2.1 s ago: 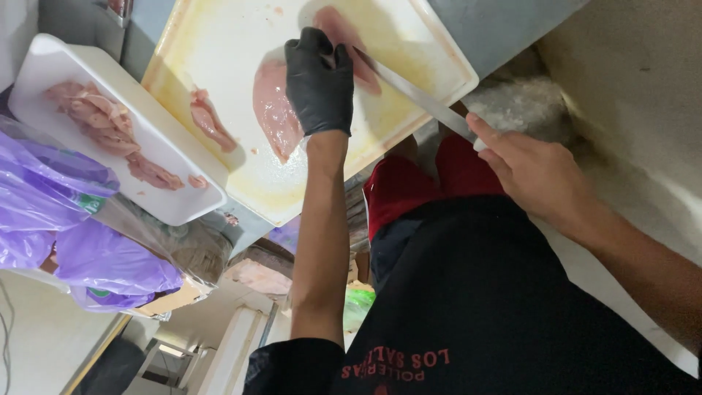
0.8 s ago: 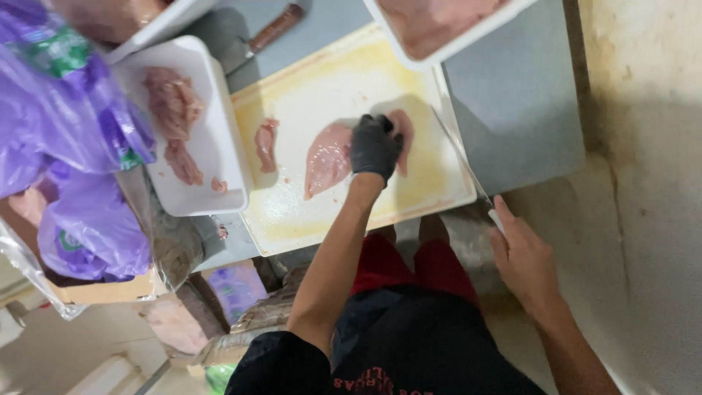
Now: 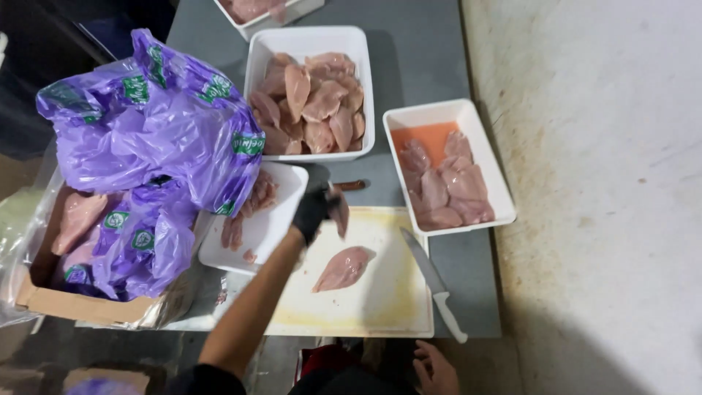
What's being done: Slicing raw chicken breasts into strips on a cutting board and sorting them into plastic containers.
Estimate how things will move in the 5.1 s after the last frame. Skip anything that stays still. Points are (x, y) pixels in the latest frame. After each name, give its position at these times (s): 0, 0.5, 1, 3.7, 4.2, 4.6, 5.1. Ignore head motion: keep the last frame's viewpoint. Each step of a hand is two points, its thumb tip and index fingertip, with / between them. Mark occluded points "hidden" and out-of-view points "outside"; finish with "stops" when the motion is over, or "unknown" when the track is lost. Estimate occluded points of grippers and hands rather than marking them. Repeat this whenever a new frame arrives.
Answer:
large white-handled knife: (432, 280) (432, 280) (432, 280) (432, 280) (432, 280) (432, 280) (444, 303)
left hand: (338, 193)/(335, 197) (350, 217)/(345, 206) (206, 275)/(207, 267) outside outside outside (359, 299)/(357, 271)
right hand: (416, 361)/(418, 342) (412, 353)/(412, 344) (369, 350)/(367, 341) unknown

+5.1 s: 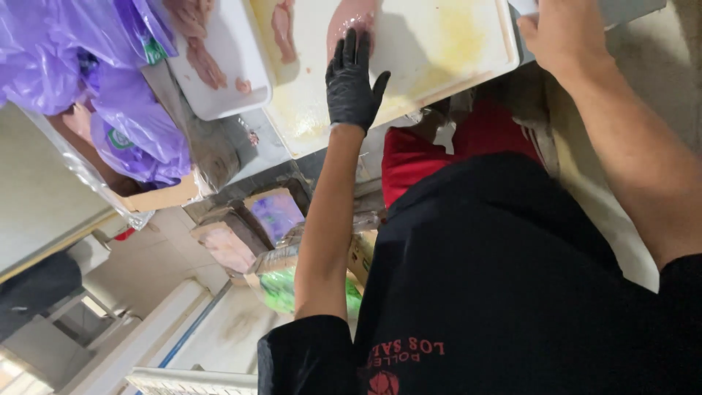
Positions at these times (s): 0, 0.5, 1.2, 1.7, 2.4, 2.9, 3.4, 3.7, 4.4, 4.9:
large white-handled knife: (524, 4) (530, 59) (469, 108) (465, 100) (468, 99) (460, 85) (450, 82) (454, 104) (442, 109) (420, 95)
teardrop-shaped chicken breast: (351, 24) (388, 46) (415, 44) (426, 40) (436, 35) (435, 34) (434, 43) (439, 50) (439, 43) (439, 37)
left hand: (386, 71)/(363, 32) (444, 41)/(440, 10) (387, 73)/(387, 36) (426, 58)/(444, 25) (437, 59)/(447, 22) (435, 59)/(446, 23) (435, 61)/(444, 26) (443, 59)/(449, 31) unknown
right hand: (522, 18)/(530, 9) (548, 91)/(544, 80) (475, 139)/(468, 152) (471, 128)/(467, 137) (478, 130)/(483, 134) (463, 110)/(469, 118) (452, 104)/(461, 113) (463, 131)/(467, 137) (451, 132)/(453, 137) (428, 120)/(427, 128)

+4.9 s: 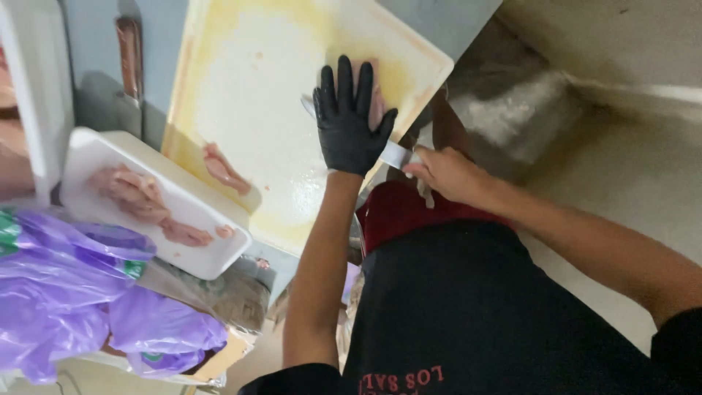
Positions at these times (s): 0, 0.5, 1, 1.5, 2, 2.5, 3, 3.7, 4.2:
large white-handled knife: (384, 149) (407, 226) (430, 174) (374, 146) (396, 181) (434, 120) (423, 115) (415, 123) (405, 131)
pointed chicken slice: hidden hidden (311, 132) (295, 148) (268, 153) (247, 108) stops
left hand: (394, 107)/(366, 64) (358, 106)/(347, 67) (265, 110)/(271, 97) (233, 142)/(239, 127) (209, 146)/(208, 127) (360, 128)/(346, 93) (381, 108)/(362, 71) (375, 111)/(359, 75) (380, 111)/(358, 77)
right hand: (407, 169)/(411, 173) (436, 231)/(446, 233) (455, 188)/(468, 199) (401, 166)/(417, 173) (425, 198)/(434, 203) (451, 157)/(464, 167) (444, 147)/(446, 148) (433, 155)/(441, 152) (420, 161)/(434, 152)

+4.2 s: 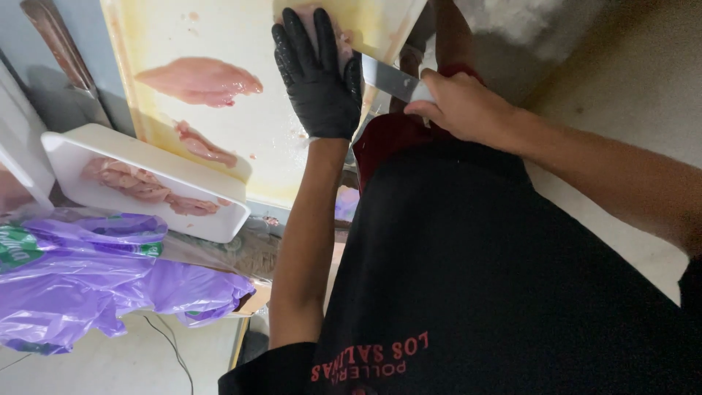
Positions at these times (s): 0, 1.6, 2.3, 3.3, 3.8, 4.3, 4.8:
large white-handled knife: (384, 76) (375, 104) (404, 156) (379, 135) (400, 15) outside outside
teardrop-shaped chicken breast: (327, 46) (346, 70) (324, 69) (324, 69) (324, 69) (340, 47) (333, 97)
pointed chicken slice: (202, 81) (202, 81) (202, 81) (202, 81) (213, 54) outside (356, 22)
rounded chicken slice: hidden hidden (264, 61) (213, 109) (217, 70) hidden hidden
left hand: (354, 52)/(319, 14) (382, 63)/(334, 33) (266, 64)/(260, 46) (187, 112)/(194, 100) (216, 71)/(202, 63) (354, 38)/(289, 3) outside/(306, 13)
right hand: (404, 112)/(422, 96) (391, 118)/(396, 119) (443, 169)/(442, 164) (409, 161)/(417, 154) (435, 71)/(446, 65) outside/(493, 12) outside

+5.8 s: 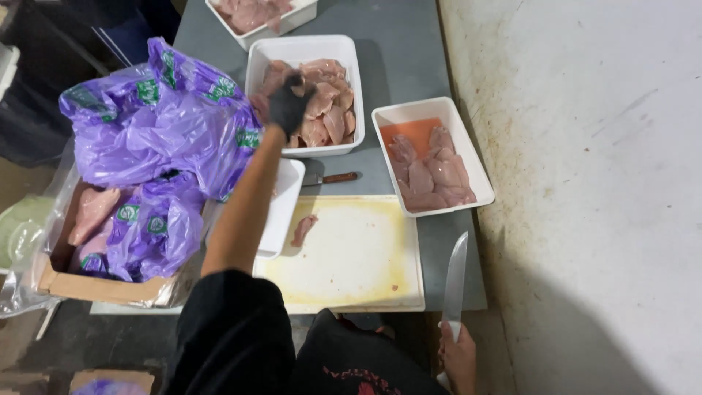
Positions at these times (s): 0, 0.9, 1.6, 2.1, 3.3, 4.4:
large white-handled knife: (453, 302) (394, 283) (439, 298) (464, 301) (425, 322) (372, 289)
plump untrimmed chicken breast: (420, 178) (420, 178) (420, 178) (423, 192) (348, 244) (355, 245)
left hand: (315, 85)/(302, 76) (309, 276)/(309, 272) (431, 190)/(415, 178) (428, 191)/(415, 185) (363, 282)/(354, 253) (327, 235)/(323, 231)
right hand: (446, 321)/(441, 331) (393, 312)/(401, 322) (454, 319)/(457, 328) (479, 320)/(477, 327) (436, 347)/(444, 351) (382, 308)/(388, 312)

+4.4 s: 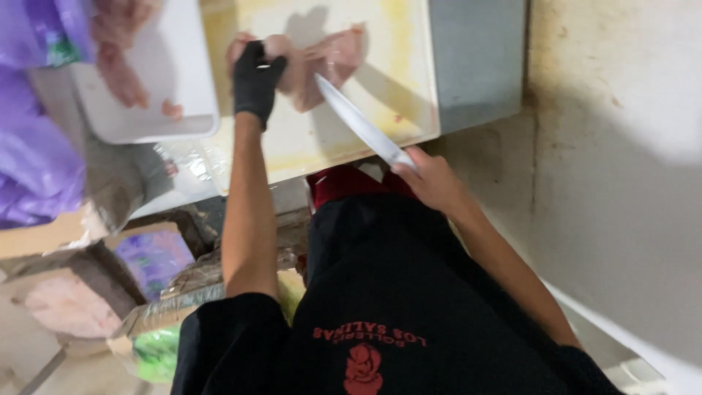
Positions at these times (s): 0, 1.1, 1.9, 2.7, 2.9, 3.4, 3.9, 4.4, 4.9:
large white-handled knife: (375, 138) (334, 128) (412, 147) (403, 148) (391, 145) (344, 103) (374, 163) (359, 135) (356, 151)
plump untrimmed chicken breast: (332, 64) (322, 72) (343, 69) (327, 79) (328, 82) (331, 73) (331, 76) (330, 71) (327, 80)
small chicken tenderloin strip: (283, 57) (251, 65) (246, 108) stops
left hand: (283, 59)/(273, 52) (245, 64)/(240, 58) (331, 50)/(324, 56) (304, 60)/(298, 69) (304, 79)/(304, 70) (288, 75)/(300, 69) (282, 89)/(282, 77) (308, 103)/(304, 97) (305, 117)/(300, 109)
right hand: (396, 166)/(401, 161) (359, 151)/(374, 149) (426, 180)/(430, 179) (422, 181)/(424, 172) (408, 170)/(417, 173) (363, 134)/(373, 142) (394, 185)/(409, 183) (382, 160)/(397, 161) (380, 172)/(400, 169)

